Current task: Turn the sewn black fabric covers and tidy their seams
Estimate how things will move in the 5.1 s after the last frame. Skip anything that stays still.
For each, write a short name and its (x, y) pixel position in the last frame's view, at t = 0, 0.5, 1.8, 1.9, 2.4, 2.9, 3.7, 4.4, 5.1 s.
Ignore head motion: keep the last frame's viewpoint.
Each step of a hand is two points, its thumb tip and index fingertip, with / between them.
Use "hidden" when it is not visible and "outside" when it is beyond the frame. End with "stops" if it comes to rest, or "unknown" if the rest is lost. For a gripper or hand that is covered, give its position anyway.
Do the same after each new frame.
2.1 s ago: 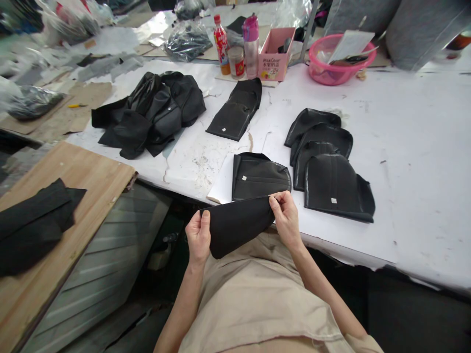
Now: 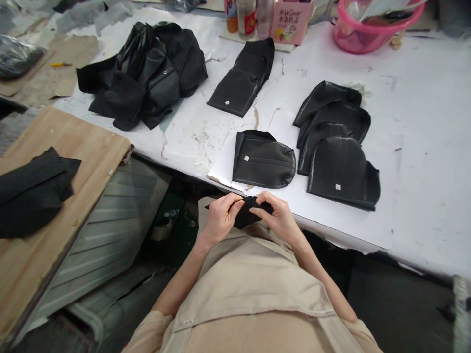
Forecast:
black sewn fabric cover: (245, 212) (244, 219) (246, 220) (246, 220) (249, 222) (252, 223) (251, 222) (249, 221) (247, 222)
left hand: (242, 201)/(243, 206) (246, 200)/(243, 207) (248, 204)/(246, 208) (248, 204)/(246, 208) (250, 206)/(248, 210) (252, 208)/(248, 211) (250, 203)/(248, 207) (252, 208)/(248, 208) (254, 210)/(247, 213)
right hand: (251, 209)/(258, 209) (251, 209)/(251, 212) (252, 212)/(255, 209) (253, 211)/(255, 205) (255, 206)/(255, 197) (256, 209)/(255, 197) (255, 208)/(257, 209) stops

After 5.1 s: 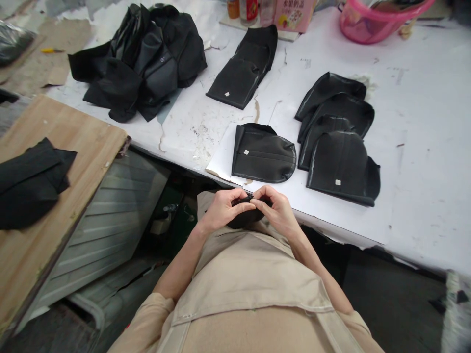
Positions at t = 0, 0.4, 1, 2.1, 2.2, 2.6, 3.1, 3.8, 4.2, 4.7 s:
black sewn fabric cover: (246, 216) (243, 212) (242, 212) (248, 212) (251, 213) (250, 211) (247, 208) stops
left hand: (253, 204)/(246, 206) (241, 198)/(234, 203) (233, 196)/(227, 201) (233, 200)/(229, 202) (233, 201)/(228, 203) (230, 199)/(225, 201) (226, 196)/(219, 200) (223, 192)/(217, 198) (221, 190)/(212, 186) (222, 189)/(215, 186)
right hand: (252, 199)/(256, 202) (256, 202)/(265, 205) (254, 201)/(261, 205) (257, 197)/(263, 206) (258, 195)/(264, 205) (259, 198)/(267, 204) (262, 195)/(273, 203) (264, 193)/(273, 199) stops

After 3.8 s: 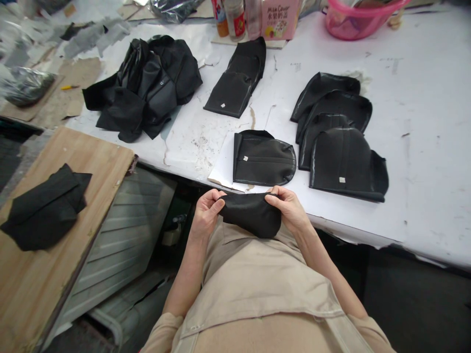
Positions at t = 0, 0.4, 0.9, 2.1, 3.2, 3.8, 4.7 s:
left hand: (224, 200)/(219, 206) (222, 199)/(214, 195) (223, 197)/(217, 194) (252, 206)/(245, 209) (254, 204)/(247, 207) (256, 207)/(250, 208) (257, 210)/(252, 211)
right hand: (265, 197)/(275, 203) (263, 198)/(274, 203) (263, 195)/(275, 200) (253, 211)/(262, 210) (254, 202)/(258, 198) (260, 206)/(262, 199) (258, 220)/(266, 217)

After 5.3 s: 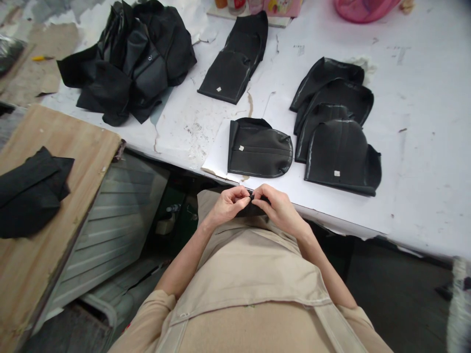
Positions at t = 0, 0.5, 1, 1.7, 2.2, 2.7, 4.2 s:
left hand: (250, 198)/(246, 203) (255, 205)/(251, 202) (253, 205)/(246, 202) (255, 203)/(245, 205) (232, 195)/(224, 203) (231, 194)/(227, 204) (215, 187)/(212, 198)
right hand: (255, 200)/(258, 203) (255, 197)/(257, 202) (255, 198)/(257, 202) (251, 199)/(257, 202) (263, 200)/(269, 204) (261, 198)/(269, 204) (280, 177)/(282, 191)

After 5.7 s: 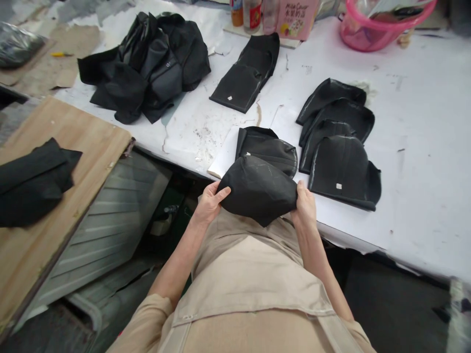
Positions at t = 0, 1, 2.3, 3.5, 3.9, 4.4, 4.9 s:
black sewn fabric cover: (258, 189) (232, 212) outside (10, 180) stops
black sewn fabric cover with white sticker: (266, 149) (266, 149) (256, 155) (249, 196) (250, 204) (243, 196) (245, 207)
left hand: (230, 188)/(233, 183) (218, 193)/(218, 196) (22, 170)/(58, 179) (265, 179)/(260, 163) (263, 183)/(254, 173) (238, 171)/(238, 167) (249, 192)/(253, 180)
right hand: (303, 179)/(293, 190) (246, 168)/(263, 184) (259, 178)/(263, 166) (265, 206)/(259, 211) (270, 213)/(264, 219) (278, 212)/(262, 207) (261, 188)/(261, 170)

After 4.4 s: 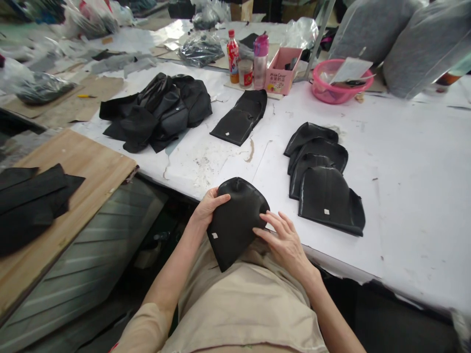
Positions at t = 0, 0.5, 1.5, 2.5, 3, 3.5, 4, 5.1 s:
black sewn fabric cover with white sticker: (237, 222) (238, 232) (245, 226) (244, 229) (237, 221) (237, 231) (235, 234) (237, 228)
left hand: (233, 197)/(233, 194) (243, 217)/(246, 206) (204, 240)/(202, 243) (217, 208)/(217, 213) (207, 214)/(204, 218) (206, 211)/(207, 216) (203, 211)/(201, 222) (199, 213)/(201, 222)
right hand: (271, 237)/(255, 232) (254, 214)/(253, 197) (276, 215)/(278, 210) (264, 209)/(262, 205) (258, 219)/(268, 208) (266, 213)/(269, 213) (265, 212)/(272, 216) (266, 213)/(274, 220)

